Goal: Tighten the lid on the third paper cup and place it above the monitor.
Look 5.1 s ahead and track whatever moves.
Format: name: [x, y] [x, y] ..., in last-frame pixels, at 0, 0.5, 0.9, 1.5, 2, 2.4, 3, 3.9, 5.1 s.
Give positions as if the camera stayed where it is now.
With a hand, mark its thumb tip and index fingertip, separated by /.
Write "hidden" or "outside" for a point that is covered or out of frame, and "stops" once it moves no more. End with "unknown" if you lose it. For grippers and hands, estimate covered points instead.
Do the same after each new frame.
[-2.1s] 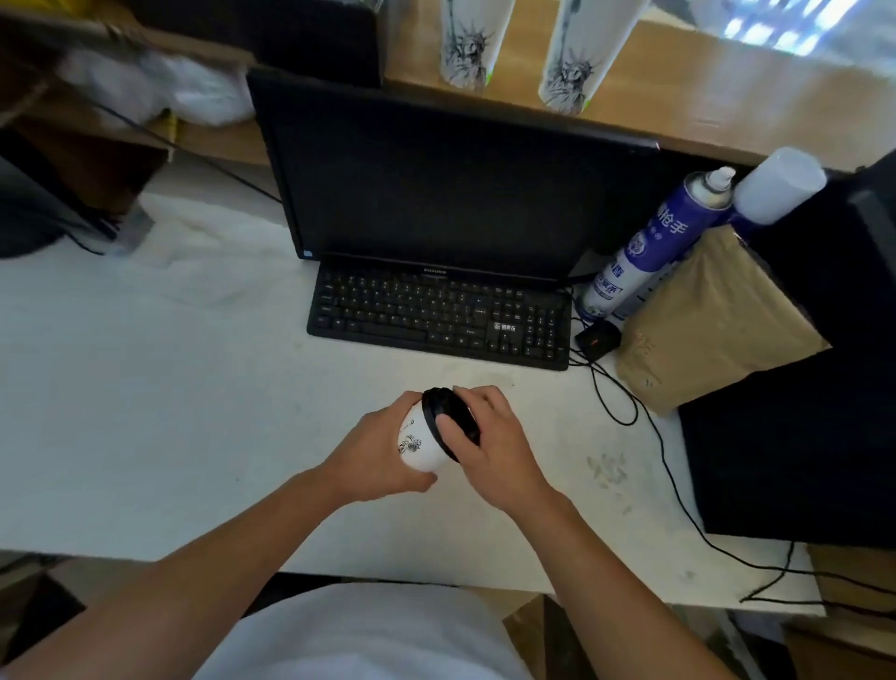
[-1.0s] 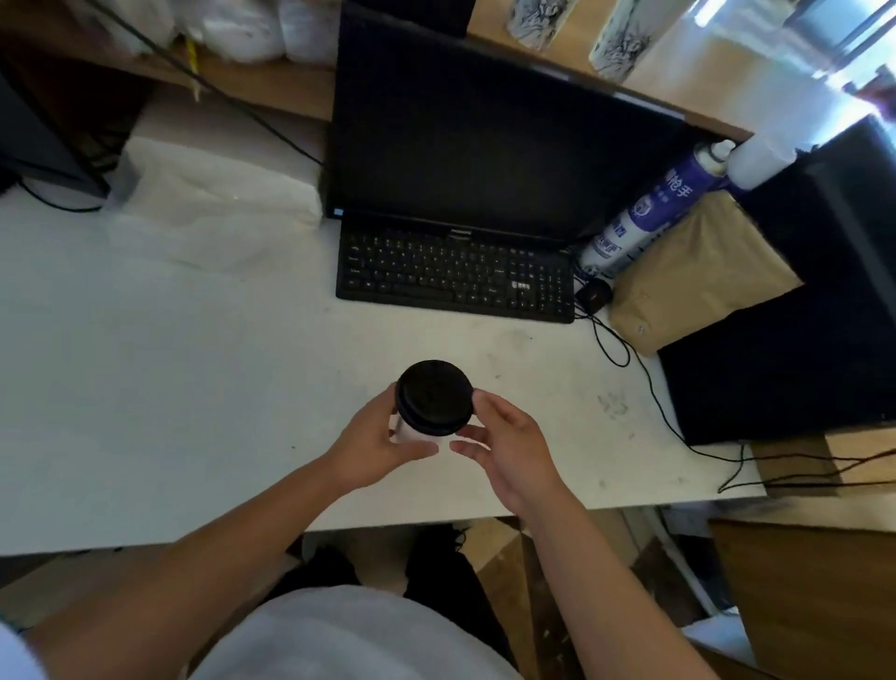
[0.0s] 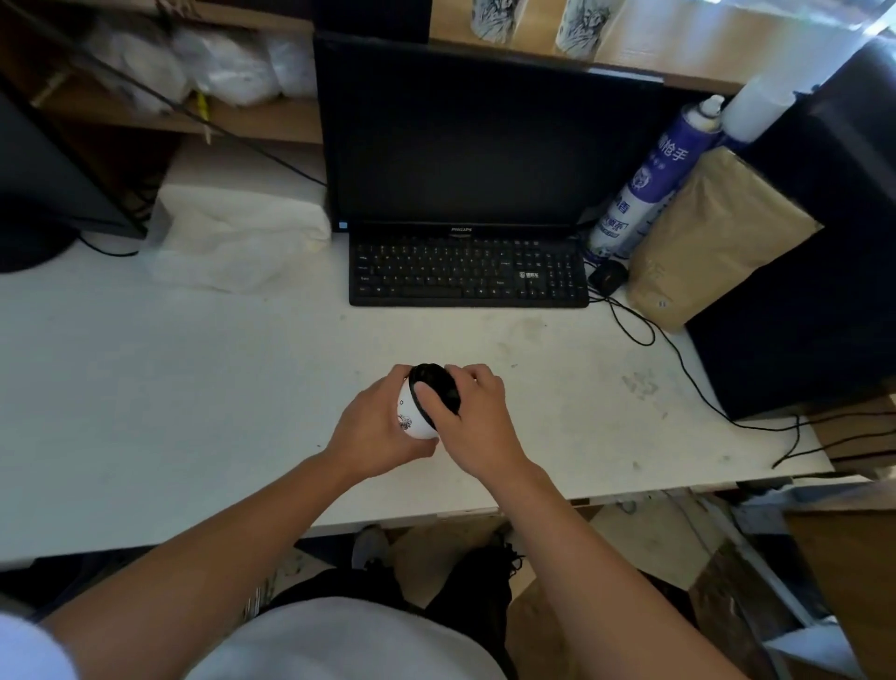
white paper cup with black lid: [423, 408] [414, 417] [407, 411] [433, 403] [455, 377] [466, 380] [466, 383] [466, 387] [457, 383]
left hand: [444, 446]/[427, 383] [447, 446]/[437, 384] [442, 435]/[431, 372] [469, 426]/[464, 360] [497, 407]/[462, 332] [495, 420]/[475, 343] [476, 414]/[475, 349] [432, 361]/[448, 368] [418, 357]/[419, 366]
right hand: [424, 383]/[437, 371] [416, 375]/[432, 373] [404, 370]/[426, 370] [433, 360]/[447, 351] [468, 332]/[474, 329] [475, 334]/[488, 346] [499, 355]/[485, 352] [504, 367]/[481, 373] [499, 382]/[482, 374]

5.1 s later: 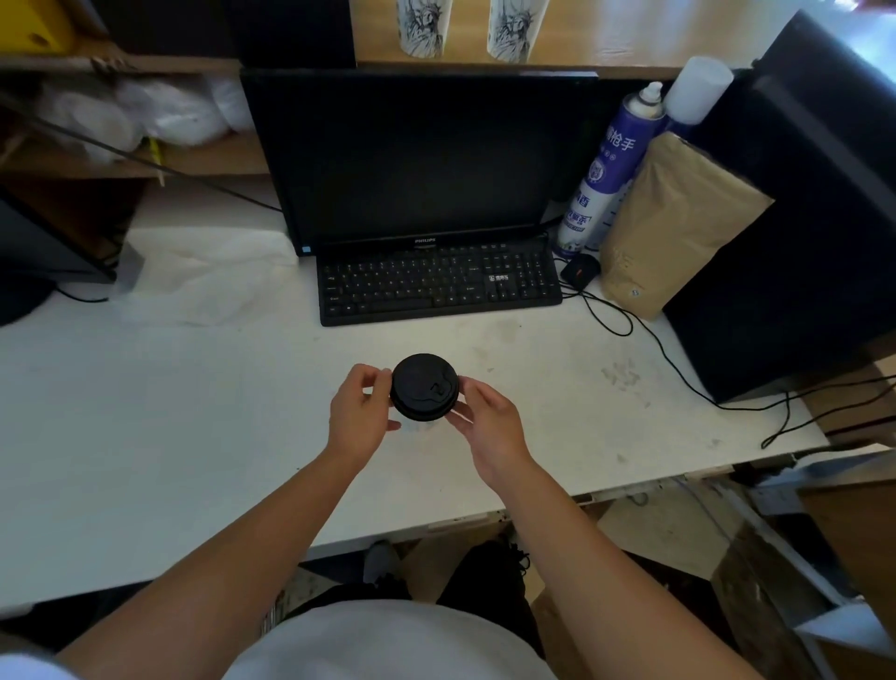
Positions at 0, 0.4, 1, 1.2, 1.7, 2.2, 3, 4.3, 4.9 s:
white paper cup with black lid: [424, 394] [420, 393] [421, 393] [419, 392] [414, 396] [416, 396] [406, 433] [479, 311] [396, 326]
left hand: [383, 372]/[386, 381] [383, 373]/[389, 392] [386, 372]/[396, 357] [379, 373]/[395, 360] [377, 371]/[385, 390] [377, 369]/[388, 380] [373, 383]/[396, 415] [351, 476]/[289, 430] [351, 475]/[289, 431]
right hand: [467, 389]/[449, 383] [458, 378]/[441, 383] [460, 374]/[455, 369] [463, 384]/[451, 377] [453, 380]/[438, 394] [454, 378]/[439, 379] [384, 461]/[395, 393] [477, 353]/[451, 313] [361, 362]/[409, 298]

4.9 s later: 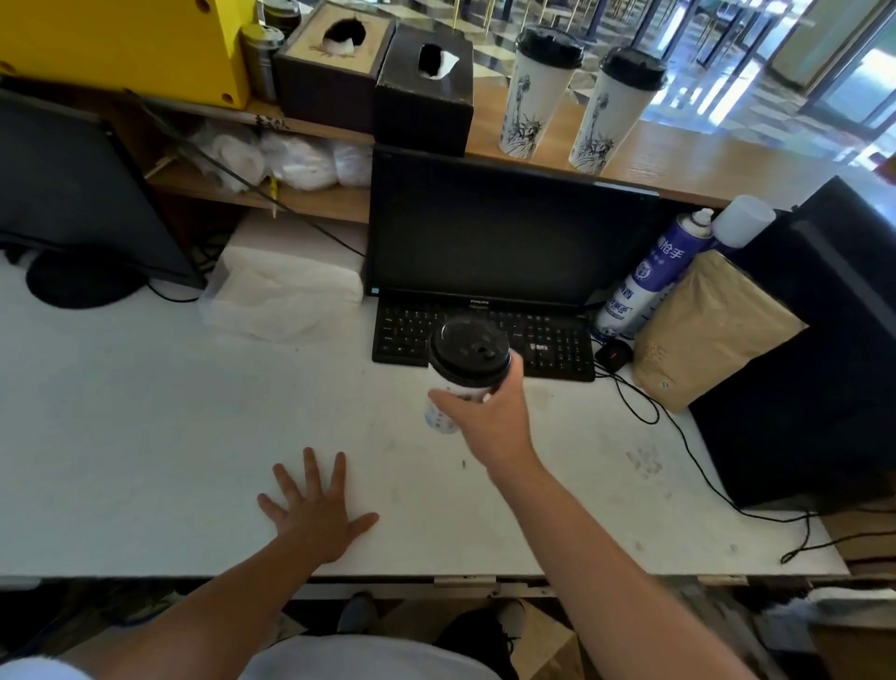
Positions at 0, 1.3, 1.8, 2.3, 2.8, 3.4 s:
white paper cup with black lid: [462, 373] [569, 347] [662, 235] [716, 125] [689, 128] [686, 127]
left hand: [375, 508]/[326, 453] [574, 372]/[571, 338] [655, 262]/[654, 218] [696, 152]/[694, 108] [669, 160]/[665, 113] [668, 163]/[658, 132]
right hand: [427, 399]/[476, 350] [578, 372]/[579, 335] [669, 256]/[671, 223] [721, 145]/[727, 113] [694, 153]/[702, 123] [681, 169]/[674, 163]

